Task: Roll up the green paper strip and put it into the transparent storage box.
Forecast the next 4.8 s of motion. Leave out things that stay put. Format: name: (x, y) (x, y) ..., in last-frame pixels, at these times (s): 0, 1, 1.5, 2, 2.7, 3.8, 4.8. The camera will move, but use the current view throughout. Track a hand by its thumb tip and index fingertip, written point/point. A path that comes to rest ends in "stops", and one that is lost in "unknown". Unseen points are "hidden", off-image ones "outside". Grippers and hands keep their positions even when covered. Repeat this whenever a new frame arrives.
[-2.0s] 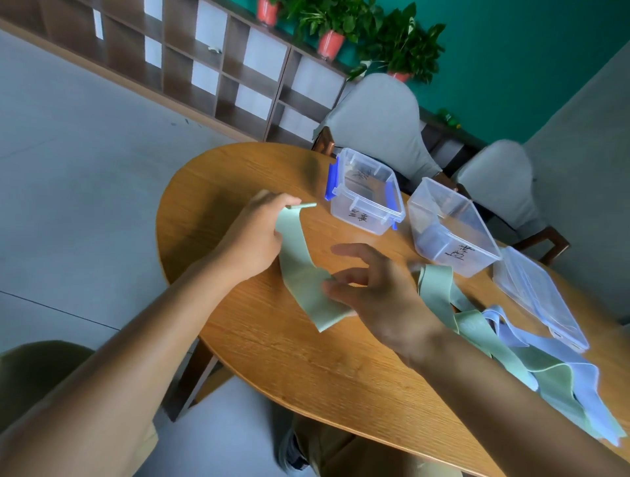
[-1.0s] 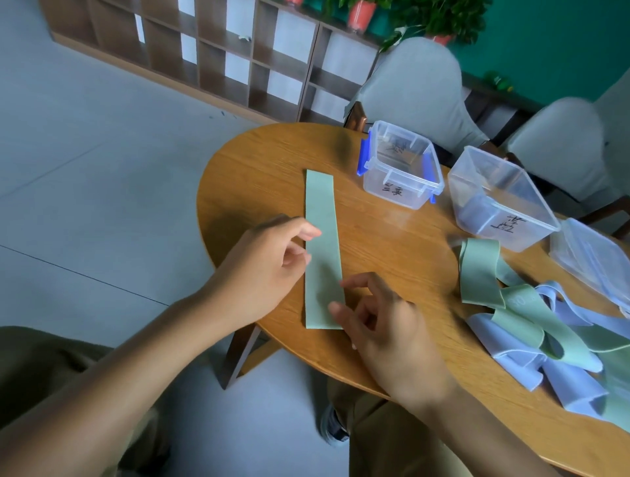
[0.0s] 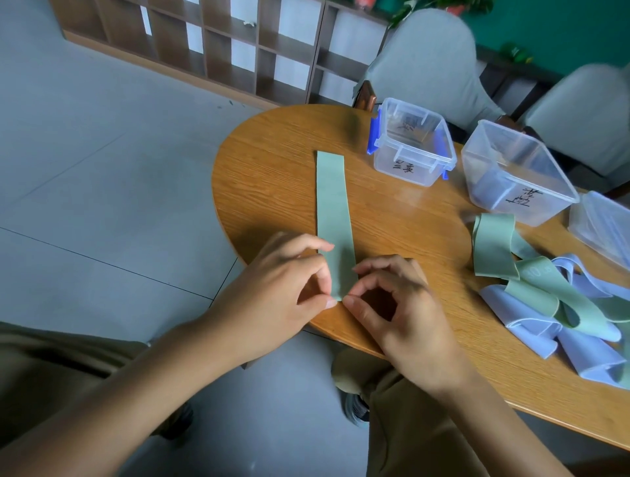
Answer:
green strip: (335, 222) (332, 221) (333, 223) (335, 225) (334, 223) (333, 207) (329, 192)
left hand: (333, 304)/(322, 300) (325, 283)/(319, 276) (319, 282)/(317, 281) (333, 284)/(319, 288) (335, 289)/(321, 290) (321, 220)/(319, 211) (326, 229)/(325, 218)
right hand: (349, 301)/(351, 298) (346, 285)/(352, 283) (359, 288)/(358, 294) (359, 295)/(355, 294) (351, 286)/(353, 286) (347, 222)/(350, 210) (344, 174)/(351, 177)

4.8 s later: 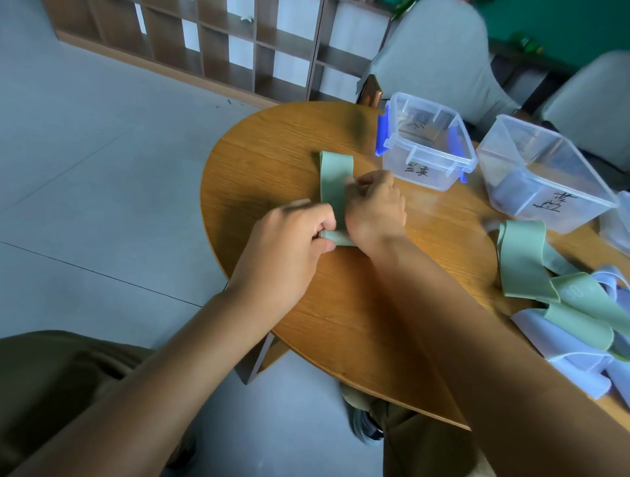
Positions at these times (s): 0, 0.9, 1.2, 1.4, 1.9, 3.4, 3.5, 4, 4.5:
green strip: (335, 200) (344, 205) (346, 207) (347, 206) (349, 205) (346, 261) (346, 259) (344, 247) (341, 237)
left hand: (332, 243)/(331, 231) (331, 239)/(332, 230) (327, 240)/(328, 219) (328, 245)/(325, 202) (322, 246)/(313, 204) (308, 336)/(329, 285) (315, 336)/(340, 286) (308, 315)/(332, 280) (302, 284)/(326, 247)
right hand: (352, 179)/(359, 182) (374, 251)/(369, 232) (376, 252)/(372, 240) (373, 252)/(371, 242) (377, 252)/(380, 242) (392, 321)/(368, 305) (392, 322)/(366, 303) (381, 317)/(363, 274) (348, 324)/(342, 277)

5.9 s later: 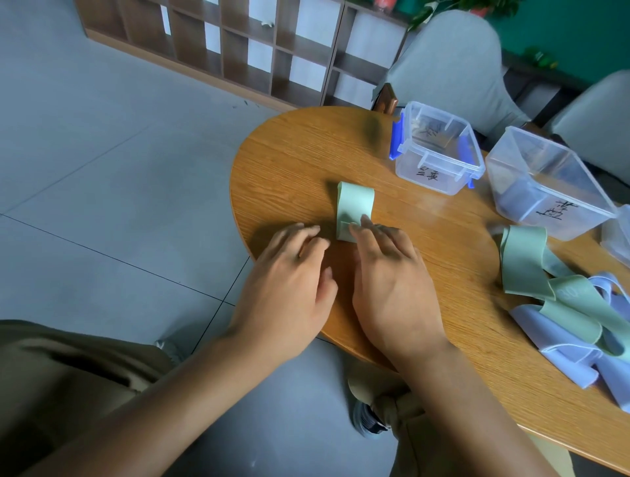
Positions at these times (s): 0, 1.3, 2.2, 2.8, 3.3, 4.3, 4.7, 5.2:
green strip: (352, 212) (350, 197) (348, 192) (347, 186) (349, 181) (352, 226) (357, 237) (359, 251)
left hand: (322, 270)/(319, 249) (310, 256)/(312, 238) (311, 257)/(313, 238) (311, 258)/(312, 237) (313, 254)/(315, 236) (360, 239)/(340, 234) (351, 248)/(342, 243) (357, 260)/(347, 253)
right hand: (362, 255)/(357, 231) (362, 231)/(358, 211) (355, 212)/(353, 188) (343, 194)/(350, 164) (345, 189)/(345, 164) (357, 228)/(343, 225) (379, 219)/(346, 219) (361, 235)/(357, 214)

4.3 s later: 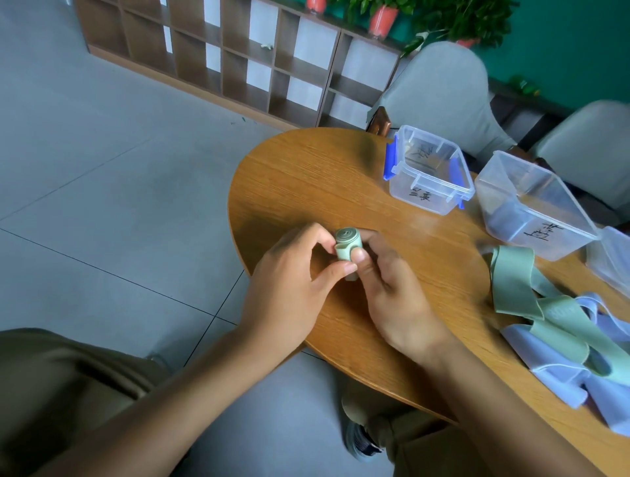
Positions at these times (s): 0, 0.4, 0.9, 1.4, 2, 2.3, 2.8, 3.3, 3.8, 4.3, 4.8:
green strip: (348, 246) (352, 256) (354, 270) (354, 270) (353, 269) (355, 269) (378, 244) (408, 247) (422, 216) (458, 161) (452, 179)
left hand: (355, 259)/(336, 253) (346, 267)/(338, 263) (352, 279)/(343, 272) (353, 279)/(342, 271) (353, 273)/(353, 262) (355, 271)/(359, 265) (376, 250)/(379, 242) (414, 251)/(413, 245) (408, 235)/(406, 215) (391, 244)/(387, 229) (389, 246)/(386, 231)
right hand: (353, 248)/(339, 244) (374, 239)/(342, 239) (356, 254)/(353, 234) (359, 259)/(360, 217) (362, 260)/(380, 236) (370, 259)/(386, 239) (383, 248)/(400, 224) (418, 251)/(418, 237) (437, 218)/(431, 200) (468, 157)/(459, 146) (459, 181)/(445, 173)

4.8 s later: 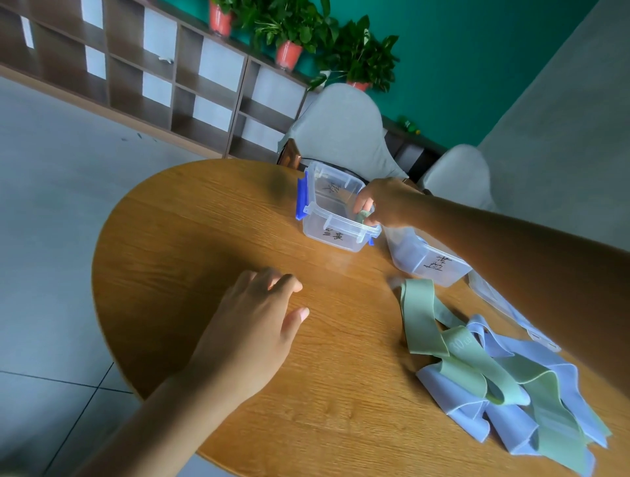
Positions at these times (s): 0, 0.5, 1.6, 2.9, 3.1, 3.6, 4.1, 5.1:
green strip: (362, 218) (358, 236) stops
green strip: (423, 321) (423, 321) (423, 321) (423, 321) (423, 321) (426, 331) (420, 320) (344, 326)
left hand: (306, 304)/(302, 285) (304, 308)/(300, 289) (306, 308)/(301, 289) (307, 317)/(300, 301) (307, 322)/(299, 303) (312, 323)/(303, 303) (327, 326)/(322, 307) (328, 280)/(316, 292)
right hand: (368, 221)/(356, 212) (367, 225)/(357, 221) (377, 205)/(353, 210) (400, 238)/(374, 222) (396, 286)/(384, 278) (418, 356)/(409, 318) (423, 315)/(411, 299) (347, 291)/(332, 278)

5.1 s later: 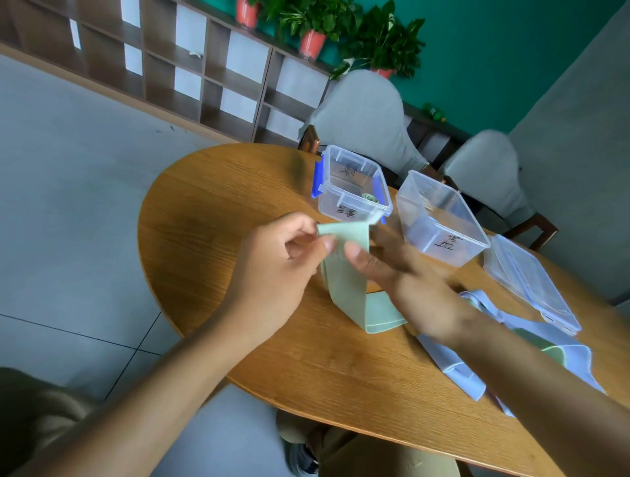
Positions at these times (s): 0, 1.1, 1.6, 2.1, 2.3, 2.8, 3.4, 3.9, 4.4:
green strip: (348, 285) (307, 268) (287, 279) (282, 276) stops
left hand: (331, 240)/(321, 250) (278, 196)/(281, 186) (277, 211)/(273, 172) (259, 223)/(265, 198) (267, 236)/(274, 220) (282, 324)/(281, 314) (275, 365)/(267, 363) (277, 369)/(267, 371) (279, 358)/(264, 367)
right hand: (347, 247)/(336, 239) (311, 290)/(307, 265) (305, 313)/(300, 298) (302, 317)/(299, 306) (299, 327)/(292, 308) (310, 358)/(303, 330) (310, 366)/(303, 358) (300, 364)/(302, 358) (298, 355)/(302, 354)

